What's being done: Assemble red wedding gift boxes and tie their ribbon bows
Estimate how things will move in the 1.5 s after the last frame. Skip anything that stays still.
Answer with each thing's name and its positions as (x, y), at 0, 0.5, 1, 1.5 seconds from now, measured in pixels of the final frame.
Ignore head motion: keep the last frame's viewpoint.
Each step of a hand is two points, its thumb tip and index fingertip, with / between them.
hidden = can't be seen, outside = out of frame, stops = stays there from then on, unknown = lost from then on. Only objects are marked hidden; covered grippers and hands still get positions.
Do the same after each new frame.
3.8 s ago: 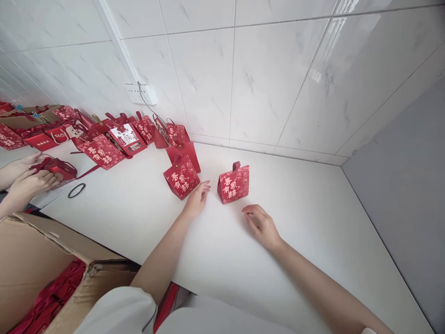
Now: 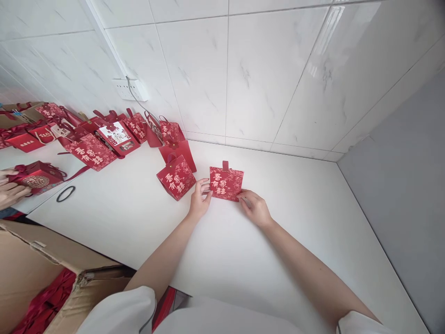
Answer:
red floral gift box with gold characters: (226, 184) (222, 183) (228, 182) (224, 201)
left hand: (214, 191)/(208, 180) (222, 198)/(217, 179) (213, 191)/(215, 188) (208, 192)/(210, 176)
right hand: (243, 200)/(236, 198) (231, 218)/(227, 218) (243, 195)/(245, 183) (241, 199)/(239, 191)

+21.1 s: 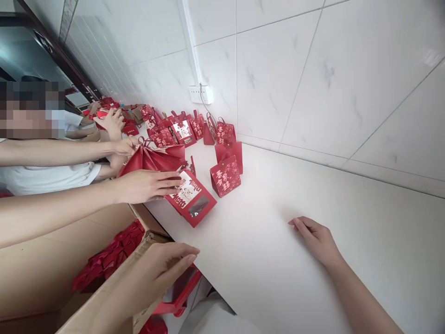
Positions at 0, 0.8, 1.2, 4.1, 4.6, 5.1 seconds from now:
red window gift box with white label: (191, 198) (202, 198) (242, 195) (271, 205) stops
right hand: (295, 221)/(291, 227) (293, 222)/(290, 228) (293, 222)/(290, 227) (315, 229)/(349, 206) (317, 222)/(344, 203) (313, 216)/(327, 196)

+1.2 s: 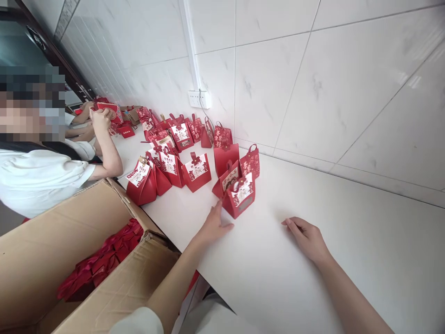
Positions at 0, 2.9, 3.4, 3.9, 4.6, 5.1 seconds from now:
red window gift box with white label: (240, 196) (268, 205) (268, 205) (268, 205) (268, 205) (279, 197)
left hand: (232, 226)/(227, 201) (267, 173)/(261, 160) unknown
right hand: (288, 221)/(285, 227) (309, 227)/(339, 205) (310, 222)/(334, 203) (306, 216)/(318, 196) (299, 219)/(312, 199) (298, 192)/(305, 180)

